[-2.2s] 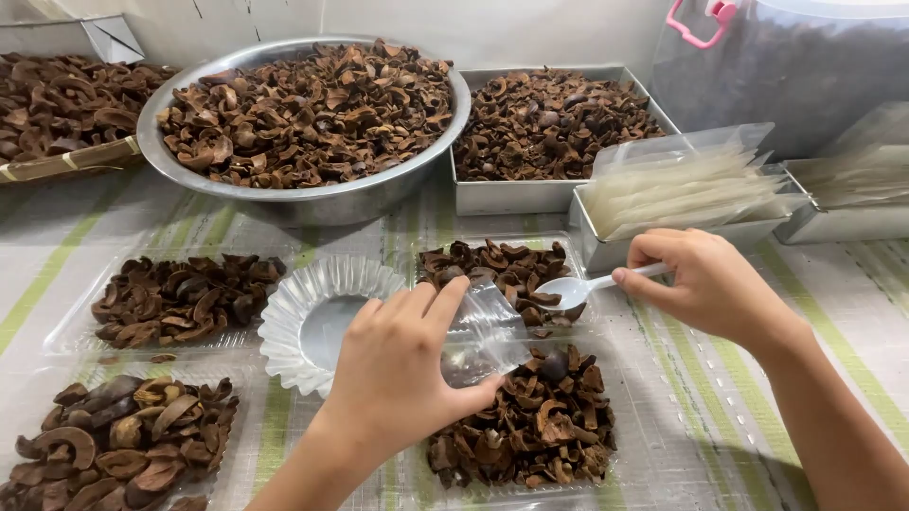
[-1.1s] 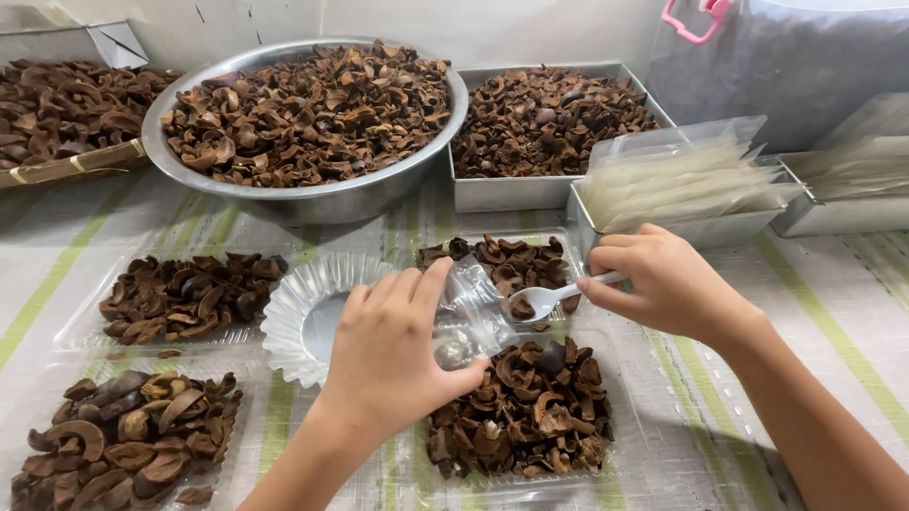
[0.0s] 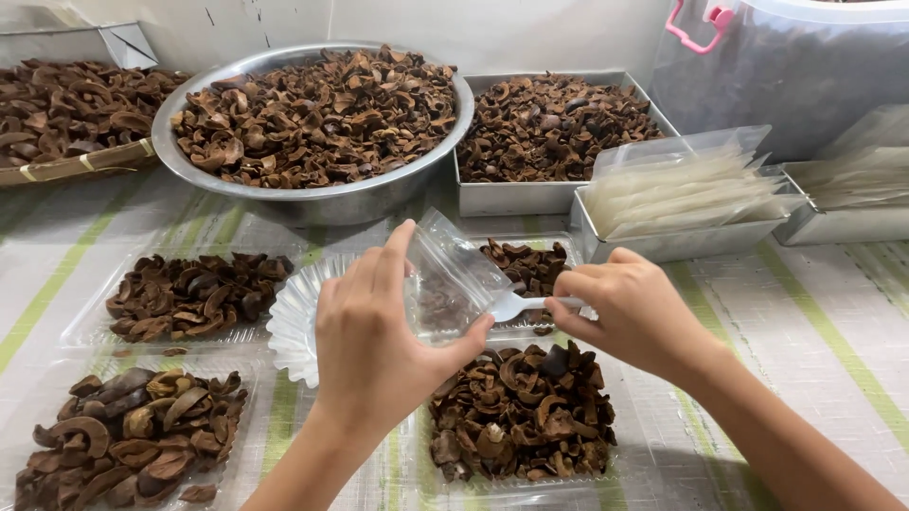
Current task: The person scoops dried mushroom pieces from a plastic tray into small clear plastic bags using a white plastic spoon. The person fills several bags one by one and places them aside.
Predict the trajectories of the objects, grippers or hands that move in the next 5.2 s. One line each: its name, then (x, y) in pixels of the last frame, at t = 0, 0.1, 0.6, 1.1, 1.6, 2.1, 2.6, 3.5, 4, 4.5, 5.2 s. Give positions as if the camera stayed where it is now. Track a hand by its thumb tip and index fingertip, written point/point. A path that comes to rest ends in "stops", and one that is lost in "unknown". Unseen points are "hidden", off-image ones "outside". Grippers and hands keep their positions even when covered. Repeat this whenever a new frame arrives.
small clear plastic zip bag: (449, 280) (448, 279) (452, 300) (454, 285) (462, 307) (467, 301) (484, 302) (461, 288) (477, 309) (468, 294) (464, 293)
white plastic spoon: (537, 304) (534, 303) (553, 272) (562, 258) (577, 293) (580, 277) (542, 293) (595, 285) (597, 275) (621, 278) (590, 286)
left hand: (494, 319)/(413, 226) (491, 317)/(411, 224) (488, 343)/(425, 254) (497, 328)/(423, 234) (493, 342)/(449, 286) (495, 344)/(450, 258) (516, 353)/(466, 262) (494, 326)/(435, 241) (508, 355)/(454, 255) (504, 339)/(443, 244) (499, 333)/(445, 245)
right hand: (547, 306)/(570, 315) (546, 303)/(571, 313) (584, 278)/(600, 291) (607, 254)/(595, 250) (589, 293)/(591, 287) (609, 266)/(613, 284) (578, 294)/(579, 288) (605, 293)/(620, 288) (618, 285)/(632, 277) (643, 275)/(652, 279) (608, 287)/(615, 291)

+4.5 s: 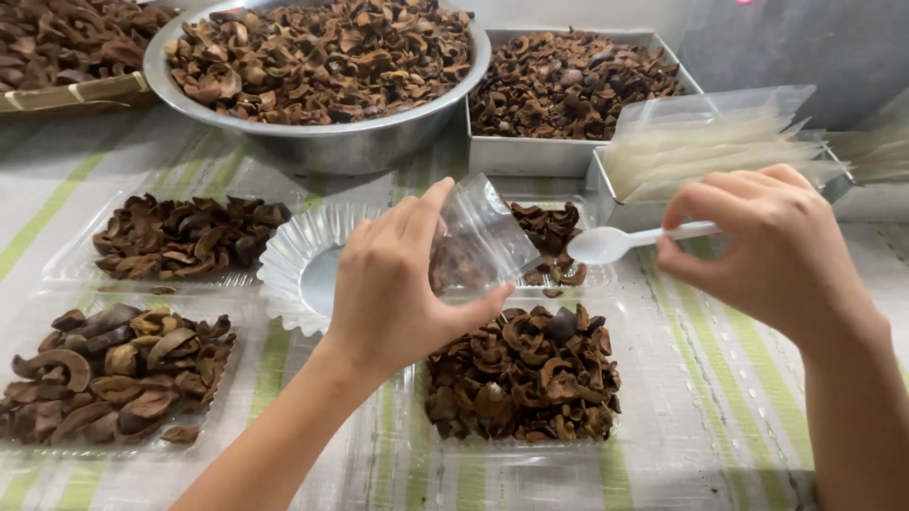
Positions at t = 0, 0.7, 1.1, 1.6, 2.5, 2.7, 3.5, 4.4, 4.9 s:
white plastic spoon: (639, 238) (605, 247) (592, 240) (647, 223) (566, 251) (630, 211) (616, 231) (574, 256) (602, 224)
left hand: (511, 291)/(451, 186) (507, 284)/(454, 189) (519, 305)/(468, 202) (507, 278)/(446, 178) (529, 318)/(473, 206) (516, 296)/(459, 189) (509, 292)/(455, 188) (507, 286)/(449, 181) (505, 293)/(458, 194)
right hand: (663, 235)/(673, 240) (624, 248)/(631, 254) (616, 252)/(616, 241) (667, 209)/(669, 223) (601, 260)/(607, 251) (663, 201)/(669, 217) (639, 231)/(640, 232) (599, 261)/(590, 256) (645, 231)/(630, 229)

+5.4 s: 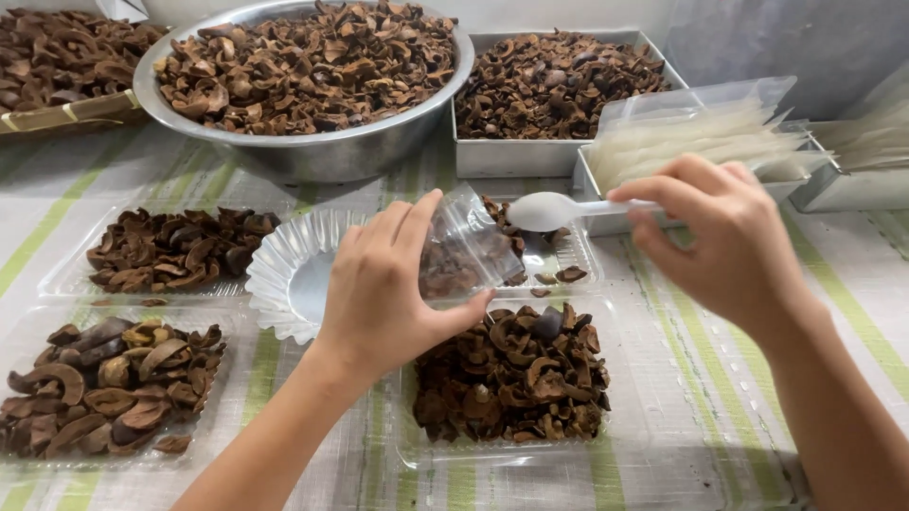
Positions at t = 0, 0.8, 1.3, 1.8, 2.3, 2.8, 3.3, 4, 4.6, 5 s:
white plastic spoon: (585, 209) (559, 250) (569, 225) (620, 213) (579, 238) (600, 218) (562, 236) (560, 223) (582, 250) (571, 258)
left hand: (492, 295)/(436, 196) (491, 292)/(431, 191) (498, 310)/(450, 208) (498, 304)/(448, 207) (496, 300)/(441, 202) (492, 297)/(431, 209) (491, 296)/(431, 207) (500, 306)/(437, 212) stops
right hand: (635, 213)/(618, 201) (594, 254)/(576, 249) (608, 236)/(593, 222) (657, 201)/(644, 210) (605, 239)/(600, 247) (634, 221)/(622, 217) (594, 244)/(577, 236) (604, 231)/(588, 224) (620, 245)/(602, 250) (601, 254)/(584, 259)

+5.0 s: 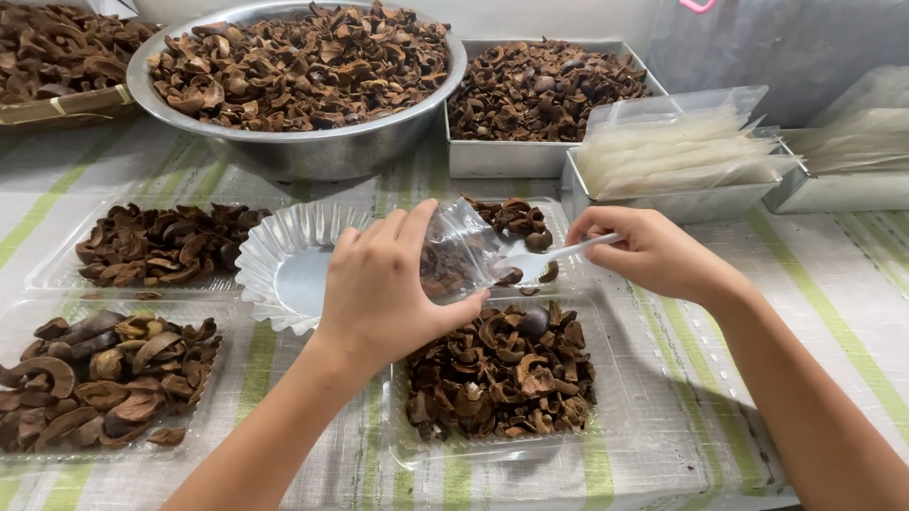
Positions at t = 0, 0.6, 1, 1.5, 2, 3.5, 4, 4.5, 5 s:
small clear plastic zip bag: (459, 251) (453, 245) (466, 249) (464, 245) (441, 245) (402, 242) (441, 244) (464, 280) (398, 209)
white plastic spoon: (560, 254) (565, 247) (553, 257) (592, 202) (562, 144) (577, 206) (557, 238) (538, 253) (570, 229)
left hand: (488, 296)/(432, 207) (477, 289)/(425, 197) (495, 291)/(438, 201) (498, 288)/(438, 198) (491, 296)/(424, 172) (397, 247)/(450, 203) (482, 286)/(456, 218) (505, 315)/(456, 260) (448, 240)/(416, 177)
right hand: (588, 250)/(572, 255) (595, 243)/(579, 246) (586, 254)/(564, 255) (627, 209)/(609, 209) (643, 104)/(605, 115) (612, 205)/(599, 200) (590, 243)/(579, 239) (580, 251)/(560, 242) (599, 230)/(587, 222)

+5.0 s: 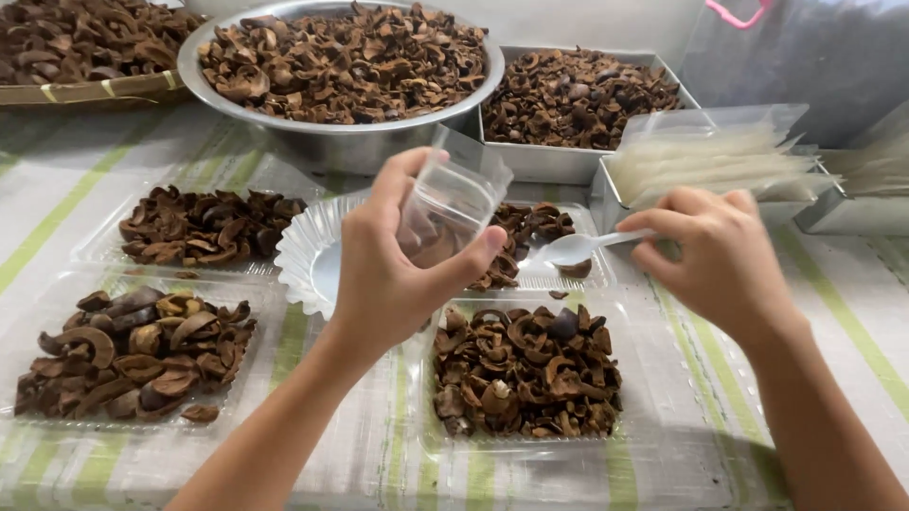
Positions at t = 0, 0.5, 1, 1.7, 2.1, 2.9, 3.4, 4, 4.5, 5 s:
small clear plastic zip bag: (447, 209) (479, 233) (477, 241) (476, 236) (491, 262) (504, 257) (421, 237) (436, 224) (447, 227) (483, 239)
white plastic spoon: (602, 240) (589, 236) (578, 215) (582, 242) (604, 226) (610, 225) (674, 210) (629, 221) (634, 220) (592, 236)
left hand: (498, 242)/(465, 178) (525, 280)/(458, 180) (530, 279)/(464, 196) (517, 274)/(477, 216) (531, 310)/(478, 209) (545, 300)/(499, 205) (464, 241)/(428, 238) (479, 247)/(418, 168) (490, 253)/(433, 168) (520, 274)/(476, 174)
right hand: (633, 242)/(620, 234) (639, 246)/(603, 236) (645, 228)/(620, 214) (626, 245)/(591, 241) (658, 232)/(623, 224) (684, 237)/(670, 229) (706, 190)/(703, 185) (667, 198)/(656, 195) (672, 198)/(665, 201) (639, 219)/(627, 218)

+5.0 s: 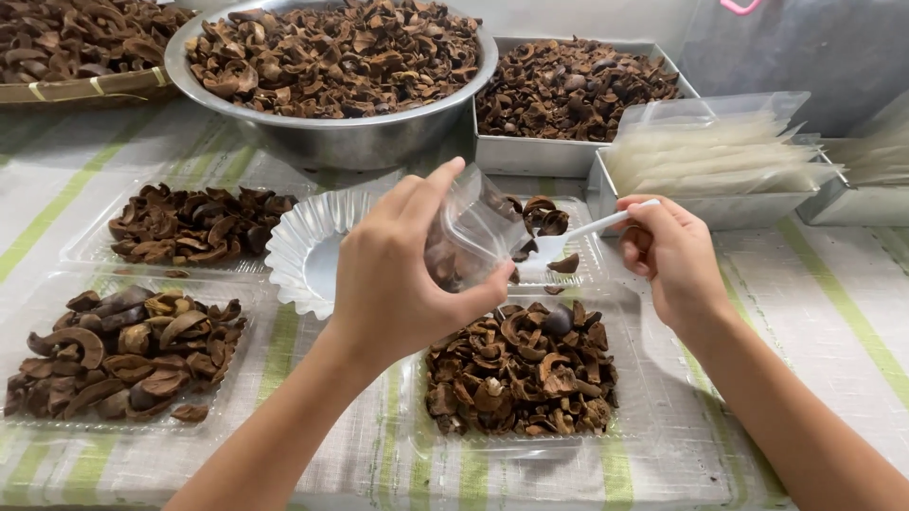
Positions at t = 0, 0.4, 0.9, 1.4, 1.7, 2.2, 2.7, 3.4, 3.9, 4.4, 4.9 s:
small clear plastic zip bag: (469, 234) (482, 252) (472, 241) (466, 233) (478, 250) (464, 231) (458, 226) (473, 241) (462, 230) (467, 237) (457, 225)
white plastic spoon: (585, 230) (590, 213) (608, 227) (572, 226) (601, 200) (610, 224) (562, 234) (630, 198) (558, 231) (591, 209) (679, 163)
left hand: (506, 270)/(461, 167) (517, 290)/(473, 191) (507, 271)/(457, 182) (500, 259)/(448, 176) (509, 284)/(463, 193) (505, 254)/(447, 176) (498, 250)/(445, 173) (505, 269)/(456, 185) (501, 256)/(442, 175) (501, 265)/(449, 185) (496, 248)/(433, 168)
right hand: (633, 211)/(621, 211) (653, 199)/(641, 194) (648, 201)/(643, 204) (614, 216)/(602, 212) (663, 191)/(653, 187) (654, 200)/(648, 196) (600, 222)/(589, 219) (685, 191)/(679, 184) (590, 233)/(581, 225) (641, 206)/(634, 195) (746, 143)/(754, 105)

